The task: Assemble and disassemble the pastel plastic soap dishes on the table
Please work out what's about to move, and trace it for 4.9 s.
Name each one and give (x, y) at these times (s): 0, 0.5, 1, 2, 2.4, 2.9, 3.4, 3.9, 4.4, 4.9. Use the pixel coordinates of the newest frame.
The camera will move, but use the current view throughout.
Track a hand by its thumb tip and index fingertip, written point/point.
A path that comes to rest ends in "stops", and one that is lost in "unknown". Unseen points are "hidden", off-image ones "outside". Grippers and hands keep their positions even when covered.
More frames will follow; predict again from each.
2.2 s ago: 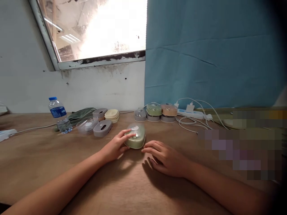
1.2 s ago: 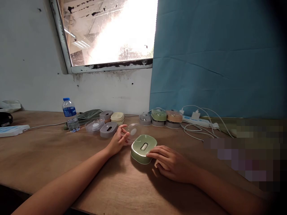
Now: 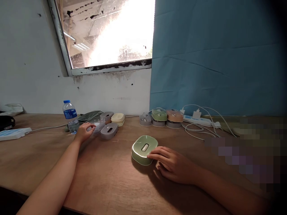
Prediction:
green slotted soap dish body: (144, 149) (144, 149) (144, 142) (111, 127) (111, 125) (112, 126) (113, 128) (111, 127) stops
cream soap dish tray: hidden hidden (146, 154) (146, 156) (146, 156) (146, 156) (146, 156) (146, 156) (143, 151) (138, 139)
left hand: (95, 127)/(96, 127) (134, 150)/(139, 142) (140, 148)/(143, 143) (110, 133)/(112, 129) (108, 131)/(111, 127) (110, 132)/(113, 127) (111, 134)/(114, 130) (110, 133)/(112, 129) (132, 156)/(138, 147) (139, 149)/(141, 149)
right hand: (160, 164)/(148, 158) (160, 164)/(148, 156) (161, 162)/(151, 157) (160, 165)/(151, 164) (160, 166)/(152, 165) (161, 165)/(152, 165) (161, 166)/(152, 165) (160, 166)/(152, 165) (160, 165)/(148, 157) (160, 162)/(151, 156)

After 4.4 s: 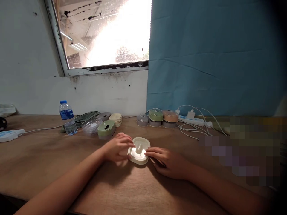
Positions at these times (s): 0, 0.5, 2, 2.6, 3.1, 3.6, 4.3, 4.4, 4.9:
cream soap dish tray: (139, 150) (135, 139) (135, 131) (135, 131) (135, 131) (134, 126) (130, 115) (130, 113) (121, 114)
gray slotted soap dish body: (142, 121) (142, 121) (146, 118) (143, 114) (120, 129) (124, 140) (124, 141) (123, 142) (117, 144)
clear soap dish lid: (142, 117) (142, 117) (146, 115) (143, 111) (121, 125) (124, 136) (125, 138) (124, 137) (116, 139)
left hand: (129, 156)/(134, 147) (136, 149)/(138, 149) (145, 124)/(139, 115) (146, 117)/(137, 110) (122, 139)/(115, 122) (125, 149)/(123, 131) (127, 153)/(124, 133) stops
right hand: (156, 164)/(145, 156) (155, 161)/(147, 155) (157, 162)/(151, 160) (158, 163)/(150, 160) (139, 150)/(131, 139) (135, 132)/(136, 130) unknown

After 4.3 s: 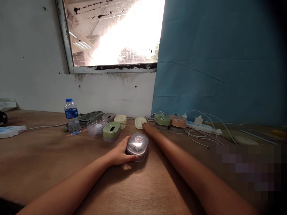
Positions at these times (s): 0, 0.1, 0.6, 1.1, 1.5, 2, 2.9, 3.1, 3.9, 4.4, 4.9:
cream soap dish tray: (137, 118) (137, 116) (127, 116) (118, 116) (120, 117) stops
gray slotted soap dish body: (138, 147) (137, 147) (132, 149) (133, 149) (136, 147) (141, 148) (145, 147) (145, 146) (145, 145) (142, 140) (137, 133)
clear soap dish lid: (138, 143) (137, 142) (127, 144) (129, 144) (135, 143) (144, 143) (147, 140) (146, 139) (151, 135) (158, 132) (151, 139)
left hand: (137, 159)/(132, 136) (138, 159)/(132, 136) (137, 160)/(131, 135) (138, 159)/(132, 135) (136, 160)/(135, 138) (142, 159)/(139, 140) (148, 157)/(138, 133) (147, 156)/(138, 133) (145, 151)/(143, 144) (145, 151)/(147, 143) (138, 136)/(137, 132)

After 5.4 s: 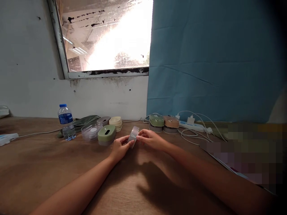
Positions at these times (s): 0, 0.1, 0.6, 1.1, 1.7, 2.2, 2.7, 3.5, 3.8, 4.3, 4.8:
gray slotted soap dish body: (133, 136) (133, 138) (123, 132) (124, 138) (126, 138) (126, 138) (126, 138) (131, 130) (129, 126) stops
clear soap dish lid: (147, 140) (148, 140) (153, 139) (153, 139) (153, 139) (153, 139) (153, 139) (153, 139) (153, 139) (153, 139) (136, 147)
cream soap dish tray: hidden hidden (135, 139) (143, 128) (140, 126) (138, 127) (140, 127) (145, 123) (144, 122) (139, 124) (140, 125)
left hand: (134, 140)/(134, 136) (134, 141)/(134, 139) (125, 134)/(125, 132) (125, 147)/(128, 142) (121, 140)/(125, 133) (106, 142)/(114, 132) (112, 141)/(117, 133) (131, 136)/(133, 134) (129, 130)/(131, 129) (145, 153)/(149, 141) (132, 156)/(131, 159)
right hand: (137, 136)/(138, 138) (134, 136)/(135, 139) (140, 136)/(141, 139) (146, 128)/(147, 129) (142, 135)/(142, 135) (140, 139)/(140, 137) (141, 138)/(142, 138) (144, 134)/(145, 134) (143, 131)/(144, 130) (137, 123)/(137, 122) (139, 122)/(140, 120)

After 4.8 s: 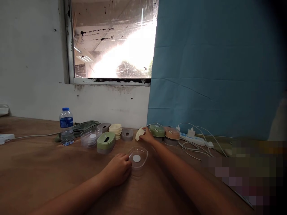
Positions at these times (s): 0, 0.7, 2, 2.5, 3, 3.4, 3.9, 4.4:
clear soap dish lid: (138, 158) (126, 149) (123, 145) stops
green slotted soap dish body: (157, 131) (157, 131) (157, 131) (157, 131) (157, 131) (155, 130) (155, 132) (145, 163)
clear soap dish lid: (157, 127) (157, 127) (157, 127) (157, 127) (157, 127) (155, 126) (156, 127) (145, 157)
left hand: (132, 167)/(130, 170) (122, 157)/(124, 157) (105, 155)/(104, 159) (105, 154)/(105, 158) (113, 156)/(112, 160) (118, 156)/(119, 156) (118, 156)/(121, 156) (128, 163)/(126, 156)
right hand: (140, 130)/(141, 128) (139, 139)/(140, 136) (127, 162)/(121, 151) (128, 161)/(123, 145) (152, 139)/(150, 128) (160, 135)/(155, 129) (158, 136)/(152, 130) (161, 173)/(151, 162)

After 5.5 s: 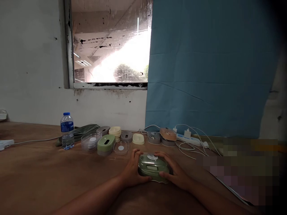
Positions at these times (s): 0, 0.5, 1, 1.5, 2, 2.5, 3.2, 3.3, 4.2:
clear soap dish lid: (153, 161) (166, 145) (162, 163) (136, 140) (123, 143) (123, 144) stops
left hand: (151, 182)/(145, 154) (142, 167)/(151, 156) (146, 175)/(153, 174) (131, 153)/(135, 151) (122, 149)/(126, 148) (122, 153)/(124, 152) (122, 154)/(125, 152) (123, 154)/(126, 150) (145, 177)/(150, 171)
right hand: (161, 172)/(155, 156) (175, 144)/(173, 146) (168, 152)/(168, 152) (170, 153)/(172, 153) (167, 161)/(167, 162) (167, 162)/(167, 163) (164, 175)/(158, 161) (163, 184)/(155, 162) (160, 184)/(155, 157)

